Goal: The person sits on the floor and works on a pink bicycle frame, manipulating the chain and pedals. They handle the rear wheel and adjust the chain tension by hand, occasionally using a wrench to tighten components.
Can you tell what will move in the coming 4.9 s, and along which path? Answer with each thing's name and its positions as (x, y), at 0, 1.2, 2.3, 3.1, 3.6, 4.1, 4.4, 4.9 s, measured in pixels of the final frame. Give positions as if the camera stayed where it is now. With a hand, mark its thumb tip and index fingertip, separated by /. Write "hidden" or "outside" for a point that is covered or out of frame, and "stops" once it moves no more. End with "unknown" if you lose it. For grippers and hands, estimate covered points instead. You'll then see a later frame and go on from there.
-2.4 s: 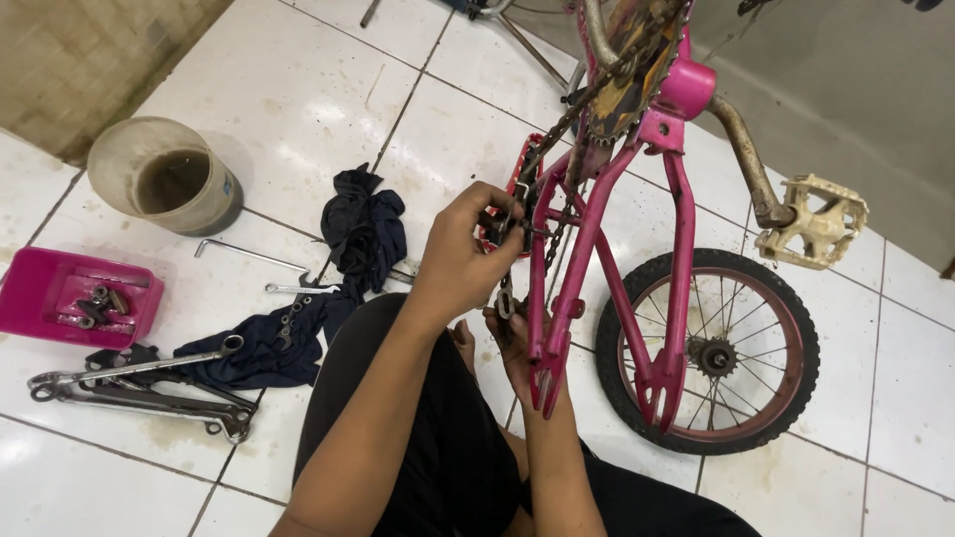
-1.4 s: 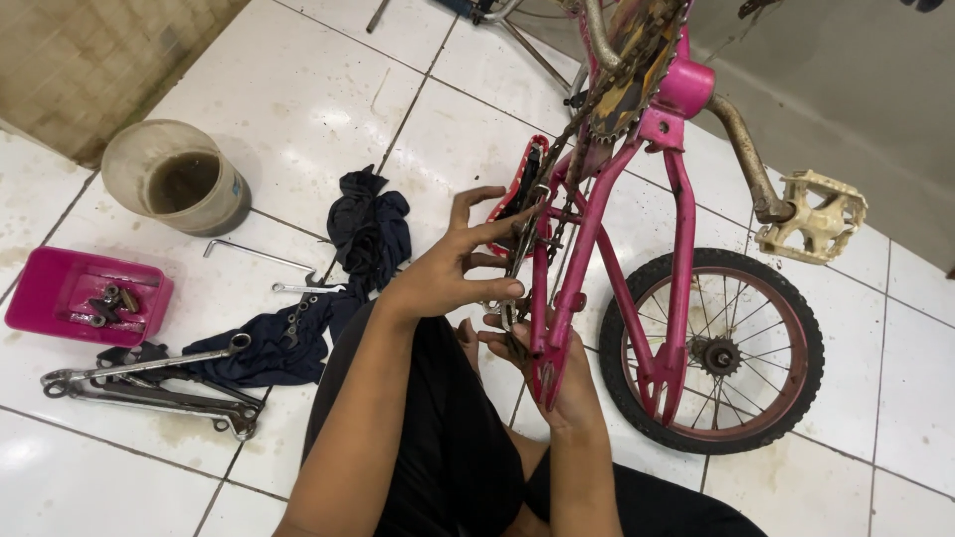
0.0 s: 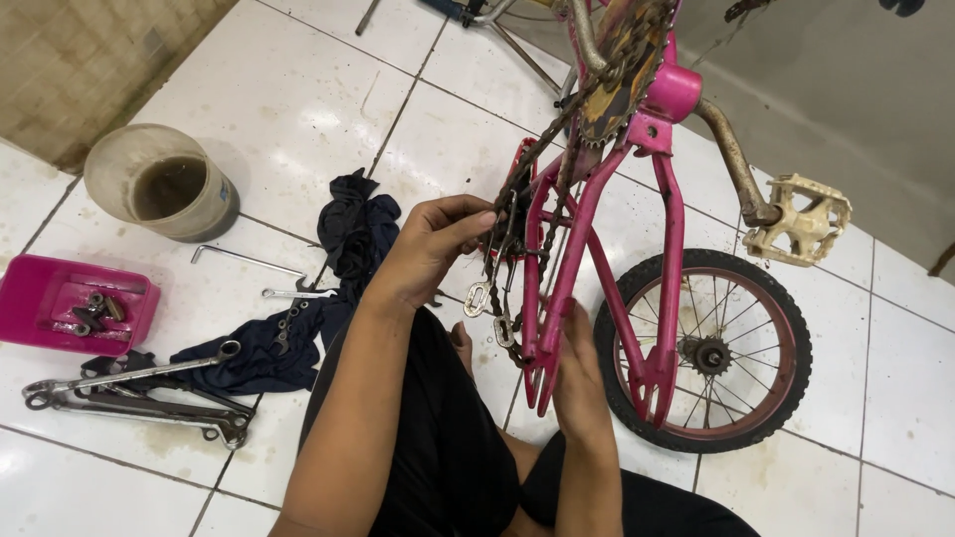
bicycle chain: (522, 201) (501, 186) (513, 195) (538, 170) (536, 152) stops
metal brake caliper: (492, 276) (492, 258) (475, 245) (495, 256) (511, 252) (513, 248) (515, 252) (533, 261)
left hand: (496, 216)/(503, 212) (484, 204)/(487, 215) (463, 199)/(463, 198) (494, 248)/(496, 237) (495, 239)/(494, 228) (474, 229)/(475, 228) (483, 235)/(483, 232) (507, 248)/(509, 236)
right hand: (558, 327)/(551, 294) (516, 227)/(513, 211) (494, 233)/(491, 230) (528, 289)/(542, 249) (523, 274)/(543, 247) (539, 249)/(530, 250) (528, 283)/(524, 272) (567, 288)/(582, 270)

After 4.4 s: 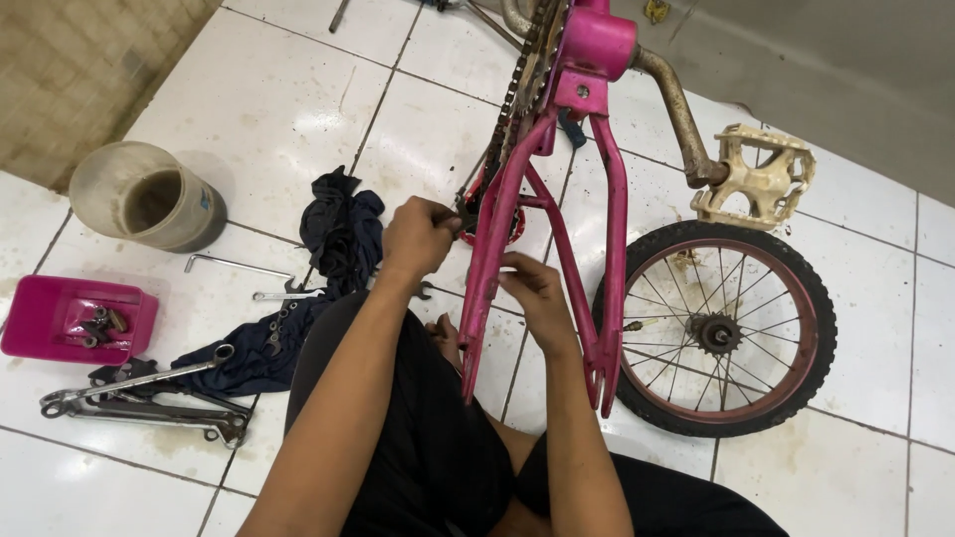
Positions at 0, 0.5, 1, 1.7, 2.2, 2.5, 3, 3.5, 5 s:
metal brake caliper: (485, 239) (505, 247) (509, 243) (498, 238) (493, 241) (491, 240) (508, 254) (514, 245) (517, 247)
left hand: (453, 224)/(455, 221) (480, 235)/(484, 223) (473, 230)/(483, 230) (495, 255)/(463, 219) (474, 269)/(457, 257) (462, 261)/(448, 263) (486, 274)/(450, 267) (509, 268)/(500, 241) (507, 260)/(489, 277)
right hand: (496, 270)/(490, 259) (538, 272)/(555, 252) (534, 233)/(527, 233) (527, 224)/(520, 227) (529, 218)/(521, 222) (525, 219)/(518, 222) (535, 252)/(529, 247) (543, 245)/(539, 248) (511, 256)/(526, 254)

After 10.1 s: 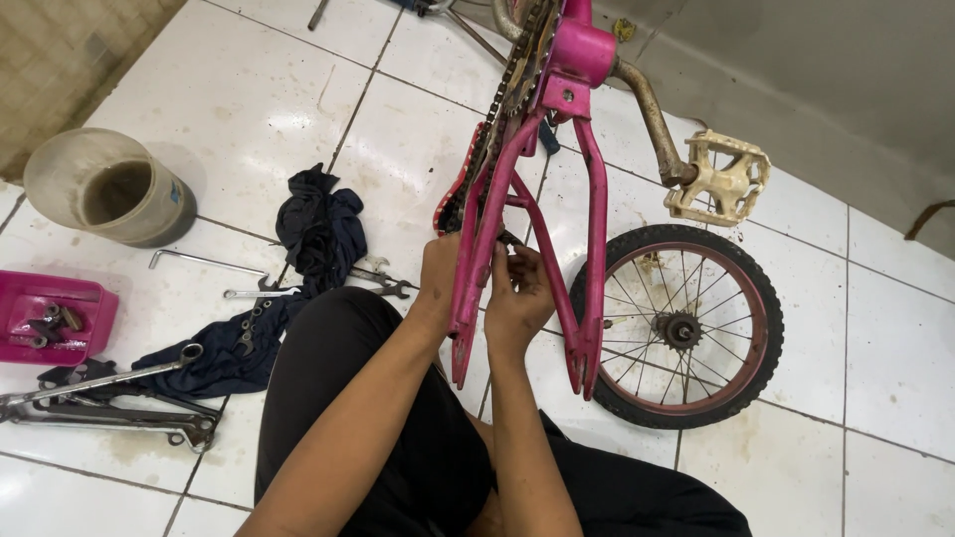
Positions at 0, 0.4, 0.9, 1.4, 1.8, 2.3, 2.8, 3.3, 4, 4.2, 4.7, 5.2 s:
left hand: (489, 255)/(474, 270) (491, 253)/(476, 270) (488, 255)/(476, 268) (487, 255)/(475, 268) (487, 255)/(476, 268) (488, 257)/(476, 270) (487, 254)/(478, 266) (489, 255)/(478, 267) (492, 258)/(494, 252) (491, 256)/(489, 257) (511, 241)/(508, 217) (502, 247)/(491, 249)
right hand: (494, 251)/(511, 246) (494, 250)/(505, 247) (494, 255)/(507, 245) (495, 251)/(508, 245) (498, 250)/(504, 243) (500, 254)/(514, 245) (499, 256)/(501, 243) (503, 252)/(507, 247) (553, 250)/(549, 239) (548, 246)/(546, 238) (558, 244)/(551, 231) (551, 243)/(546, 229)

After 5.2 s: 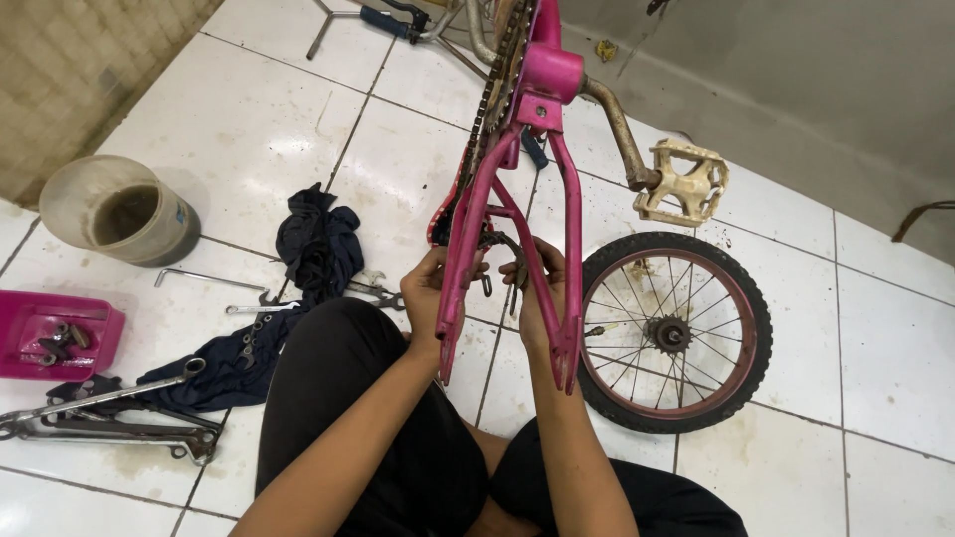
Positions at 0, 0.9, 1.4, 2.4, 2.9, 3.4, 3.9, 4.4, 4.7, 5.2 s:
metal brake caliper: (500, 248) (480, 213) (480, 213) (480, 213) (480, 213) (483, 232) (493, 254) stops
left hand: (484, 255)/(475, 257) (567, 318)/(565, 319) (560, 345)/(557, 344) (531, 352)/(541, 337) (466, 285)/(450, 287) (446, 268)/(427, 263) (471, 298)/(457, 273) (477, 280)/(465, 274) (476, 274)/(467, 275) (469, 278)/(467, 283)
right hand: (534, 251)/(528, 238) (569, 320)/(567, 312) (560, 345)/(557, 339) (571, 346)/(564, 339) (503, 244)/(514, 225) (481, 231)/(482, 220) (497, 251)/(506, 247) (498, 253)/(506, 255) (508, 250)/(514, 247) (506, 250)/(510, 246)

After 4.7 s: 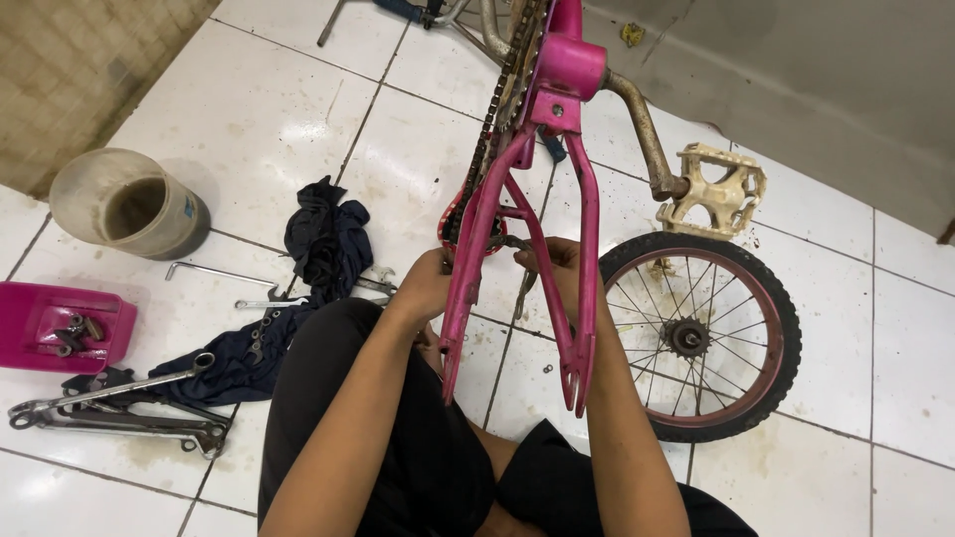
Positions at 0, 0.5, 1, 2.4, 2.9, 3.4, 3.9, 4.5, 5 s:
left hand: (481, 278)/(472, 277) (473, 283)/(471, 287) (469, 266)/(458, 275) (450, 241)/(443, 259) (460, 250)/(449, 266) (457, 250)/(443, 265) (461, 242)/(451, 260) (469, 249)/(453, 261) (471, 239)/(456, 250)
right hand: (515, 253)/(523, 249) (514, 252)/(518, 247) (507, 238)/(504, 237) (502, 233)/(498, 234) (503, 237)/(502, 239) (500, 235)/(497, 238) (509, 233)/(506, 239) stops

